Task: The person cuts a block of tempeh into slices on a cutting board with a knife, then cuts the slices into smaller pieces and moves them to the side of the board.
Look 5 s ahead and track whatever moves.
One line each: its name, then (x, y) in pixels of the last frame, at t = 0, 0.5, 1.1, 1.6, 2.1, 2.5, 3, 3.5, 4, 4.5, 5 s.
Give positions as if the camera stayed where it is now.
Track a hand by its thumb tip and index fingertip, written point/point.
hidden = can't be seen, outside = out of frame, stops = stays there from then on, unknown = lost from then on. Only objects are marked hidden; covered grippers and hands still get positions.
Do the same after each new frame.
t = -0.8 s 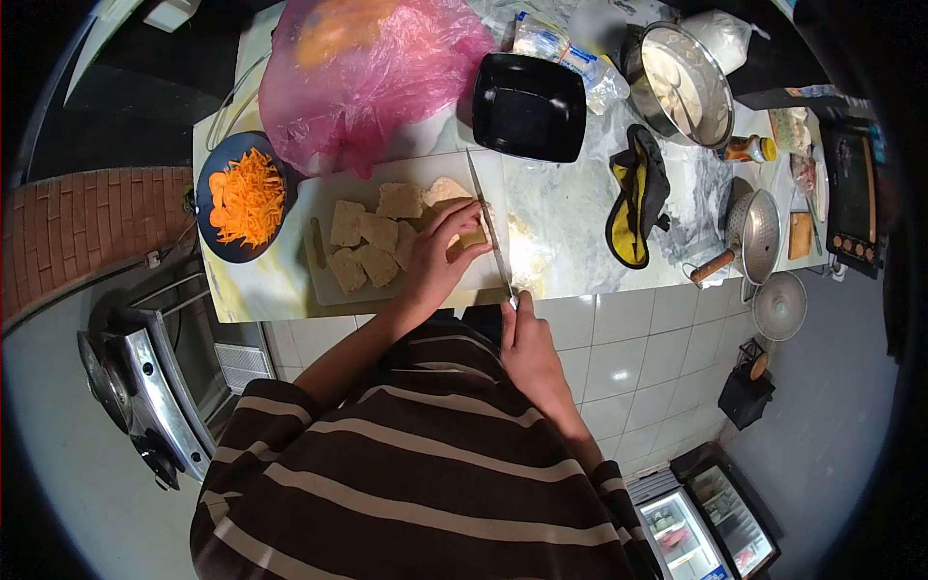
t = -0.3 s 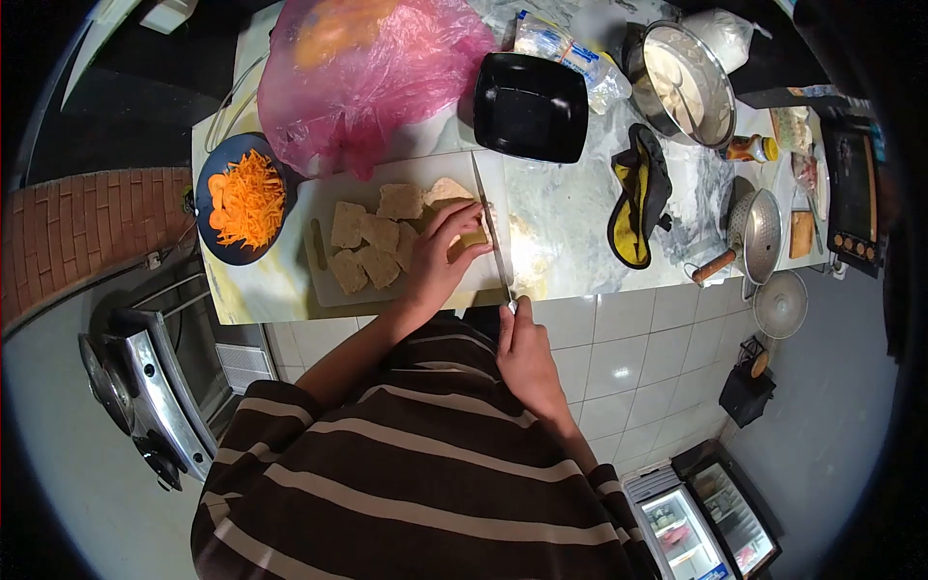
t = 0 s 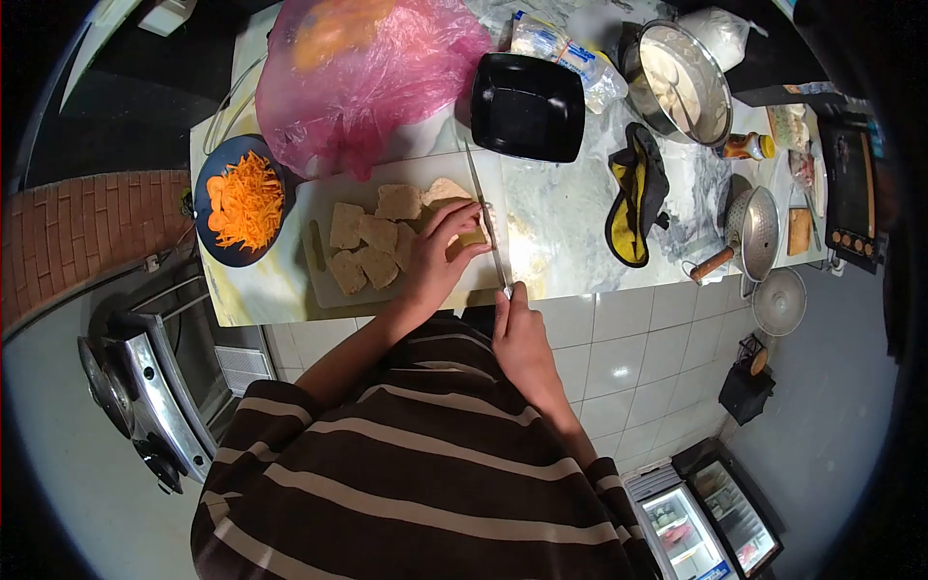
kitchen knife: (490, 232) (490, 235) (491, 237) (494, 240) (488, 230) (489, 231) (489, 233) (488, 230) (489, 230) (540, 249) (509, 281)
block of tempeh: (468, 225) (468, 224) (469, 223) (470, 222) (472, 222) (474, 221) (475, 218) (475, 215) (473, 211) (458, 215) (442, 240)
left hand: (484, 248)/(479, 207) (483, 246)/(476, 205) (483, 246)/(479, 206) (484, 241)/(481, 201) (487, 240)/(479, 201) (486, 241)/(479, 201) (487, 239)/(481, 200) (486, 235)/(478, 195) (483, 235)/(476, 191) (457, 228)/(452, 187) (414, 204)/(401, 162)
right hand: (500, 296)/(511, 300) (498, 299)/(509, 302) (496, 299)/(506, 300) (500, 308)/(510, 313) (496, 292)/(509, 298) (498, 292)/(511, 296) (498, 296)/(510, 299) (494, 283)/(505, 286) (498, 282)/(506, 283) (549, 307)/(555, 313) (528, 334)/(534, 339)

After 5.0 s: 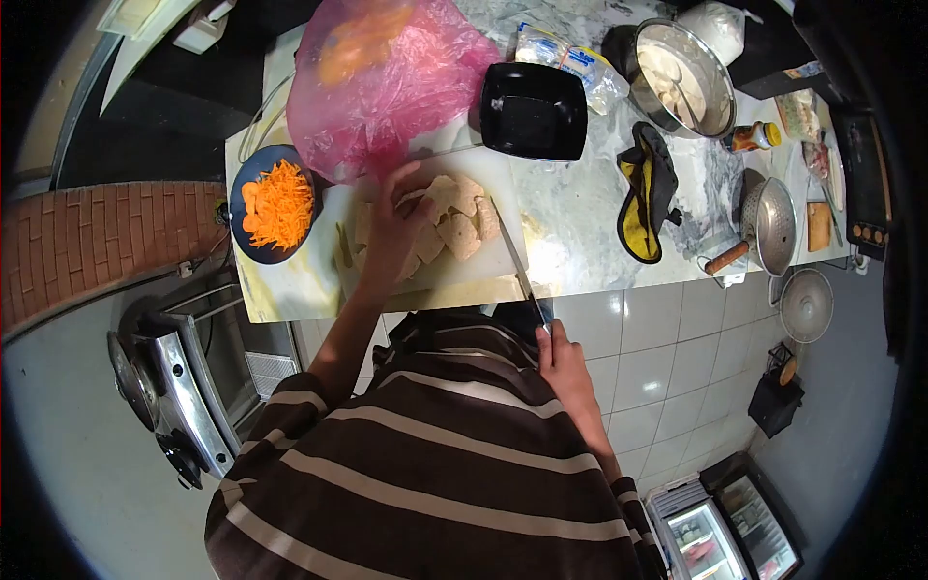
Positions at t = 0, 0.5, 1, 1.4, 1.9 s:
kitchen knife: (523, 277) (536, 268) (540, 267) (571, 258) (562, 210)
left hand: (431, 203)/(419, 165) (439, 222)/(450, 198) (397, 230)/(392, 203) (344, 285)/(345, 285) (414, 292)/(411, 285)
right hand: (542, 328)/(549, 334) (547, 317)/(552, 314) (555, 314)/(561, 320) (590, 306)/(601, 303) (587, 241)/(599, 228)

